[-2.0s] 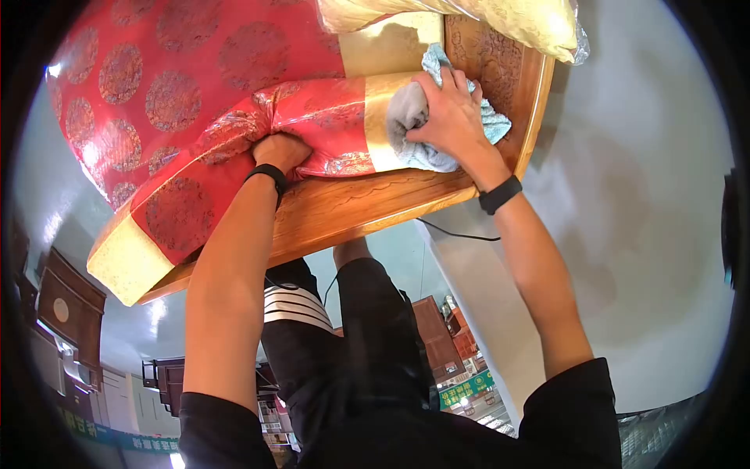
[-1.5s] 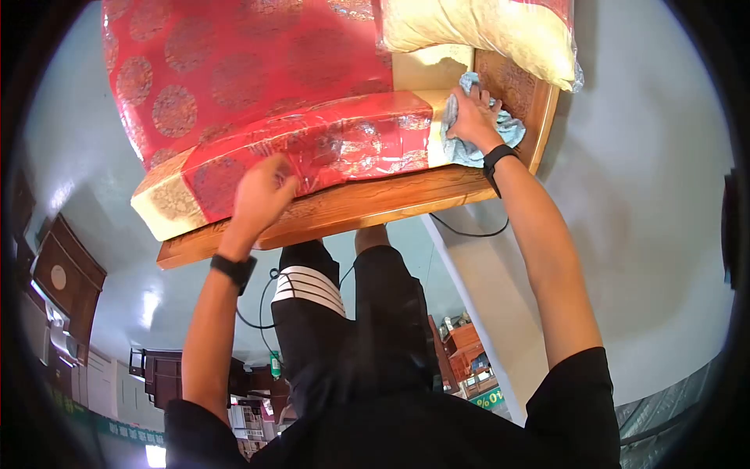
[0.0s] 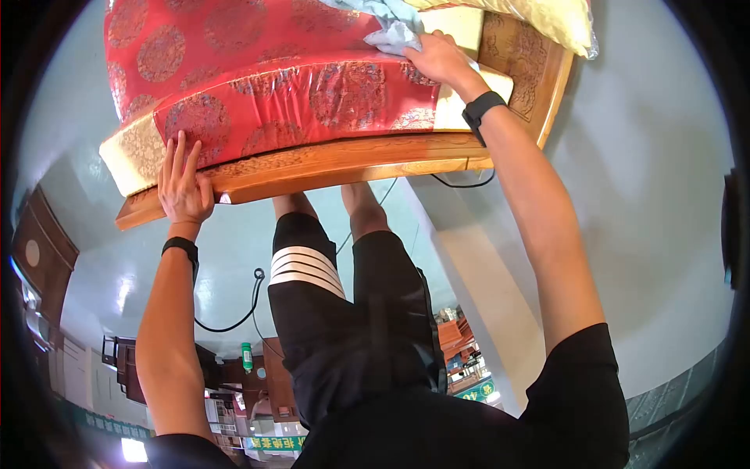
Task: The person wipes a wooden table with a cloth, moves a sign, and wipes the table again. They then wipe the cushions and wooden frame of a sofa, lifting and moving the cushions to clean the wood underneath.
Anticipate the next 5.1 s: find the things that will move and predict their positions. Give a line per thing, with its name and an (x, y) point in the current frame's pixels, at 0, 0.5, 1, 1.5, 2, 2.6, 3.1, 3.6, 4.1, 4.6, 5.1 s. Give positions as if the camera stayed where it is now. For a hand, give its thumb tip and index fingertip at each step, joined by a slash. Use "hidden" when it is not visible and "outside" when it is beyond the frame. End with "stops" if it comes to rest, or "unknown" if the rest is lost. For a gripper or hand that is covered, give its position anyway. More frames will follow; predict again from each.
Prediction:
light blue cleaning cloth: (389, 21) (265, 90) (207, 86) (160, 117) (202, 100) (450, 54) (443, 62) (209, 77) (227, 64) (234, 70) (465, 69)
long red and gold armrest cushion: (302, 108) (302, 108) (302, 108) (302, 108) (302, 108) (302, 108) (302, 108) (296, 103) (312, 90) (307, 105) (297, 111)
left hand: (196, 175)/(198, 139) (197, 174)/(195, 144) (202, 175)/(194, 155) (204, 172)/(194, 155) (200, 175)/(198, 157) (198, 176)/(201, 156) (196, 174)/(197, 156) (201, 172)/(194, 158) (193, 179)/(188, 161) (191, 180)/(181, 135) (194, 181)/(193, 137)
right hand: (398, 50)/(416, 41) (273, 140)/(282, 128) (208, 125)/(203, 86) (166, 142)/(167, 125) (240, 100)/(222, 78) (478, 106)/(455, 68) (440, 99)/(419, 54) (195, 105)/(200, 79) (214, 82)/(221, 60) (195, 90)/(214, 63) (468, 98)/(463, 63)

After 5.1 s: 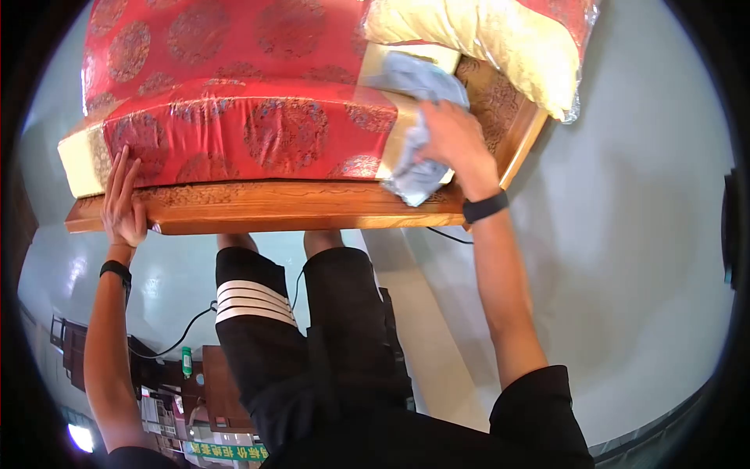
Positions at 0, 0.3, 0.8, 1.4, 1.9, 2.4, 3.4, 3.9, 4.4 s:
light blue cleaning cloth: (422, 117) (437, 130) (432, 132) (433, 124) (437, 127) (495, 146) (503, 133) (497, 149) (497, 136)
left hand: (133, 202)/(135, 156) (132, 202)/(136, 156) (132, 201)/(136, 160) (144, 193)/(135, 159) (138, 197)/(142, 173) (143, 196)/(146, 168) (144, 192)/(140, 173) (141, 198)/(137, 178) (142, 200)/(142, 170)
right hand: (420, 150)/(422, 110) (429, 137)/(419, 114) (423, 141)/(410, 98) (432, 150)/(418, 108) (436, 147)/(431, 121) (486, 179)/(527, 163) (506, 143)/(511, 138) (490, 168)/(502, 173) (505, 148)/(521, 157)

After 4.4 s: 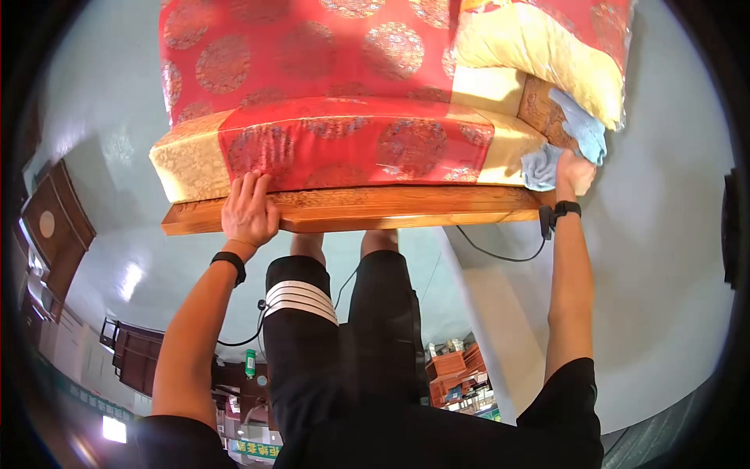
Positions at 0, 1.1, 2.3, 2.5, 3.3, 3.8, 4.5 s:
light blue cleaning cloth: (565, 143) (561, 103) (560, 109) (561, 109) (556, 134) (556, 137) (570, 133)
left hand: (269, 203)/(267, 176) (376, 144)/(383, 99) (411, 48)/(386, 49) (366, 39)/(370, 26) (332, 5)/outside (337, 1)/outside (428, 108)/(408, 105)
right hand: (572, 153)/(584, 159) (585, 82)/(604, 84) (579, 91)/(590, 87) (579, 92)/(590, 88) (572, 133)/(592, 135) (572, 137)/(586, 132) (573, 136)/(592, 134)

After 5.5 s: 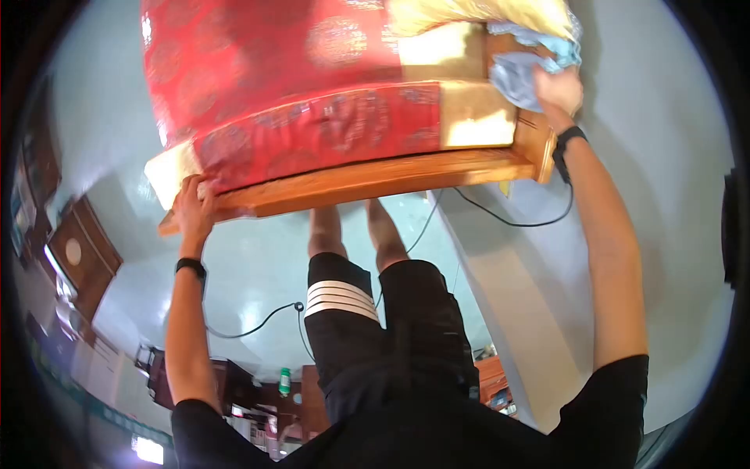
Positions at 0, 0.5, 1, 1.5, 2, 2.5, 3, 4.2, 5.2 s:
light blue cleaning cloth: (530, 66) (383, 77) (220, 107) (252, 104) (268, 101) (267, 103) (270, 105) (166, 183) (293, 83)
long red and gold armrest cushion: (326, 131) (326, 131) (326, 131) (326, 131) (282, 132) (277, 137) stops
left hand: (212, 183)/(209, 177) (199, 205)/(197, 204) (200, 204)/(196, 203) (197, 206)/(193, 205) (197, 209)/(195, 207) (200, 204)/(199, 201) (200, 205)/(198, 204) (190, 207)/(191, 210) (203, 205)/(203, 202)
right hand: (535, 66)/(562, 68) (363, 102)/(368, 80) (218, 103)/(221, 103) (261, 124)/(253, 98) (266, 122)/(261, 86) (258, 124)/(254, 95) (260, 121)/(259, 95) (162, 182)/(168, 184) (320, 112)/(325, 108)

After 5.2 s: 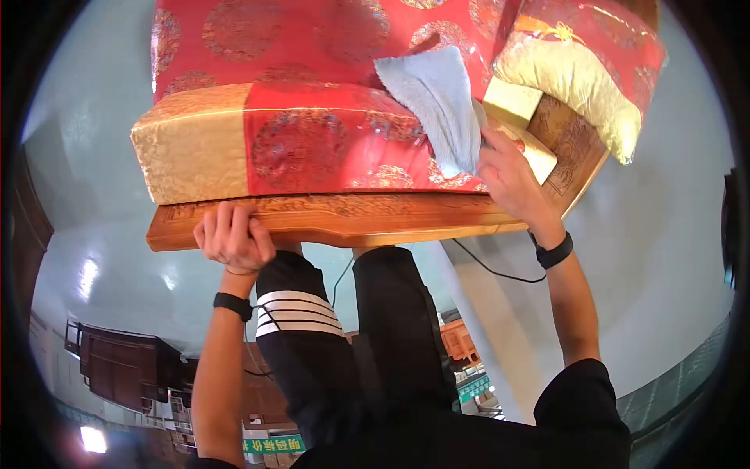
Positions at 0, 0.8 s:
light blue cleaning cloth: (441, 103) (403, 115)
right hand: (477, 162)/(475, 156) (366, 159)/(342, 96)

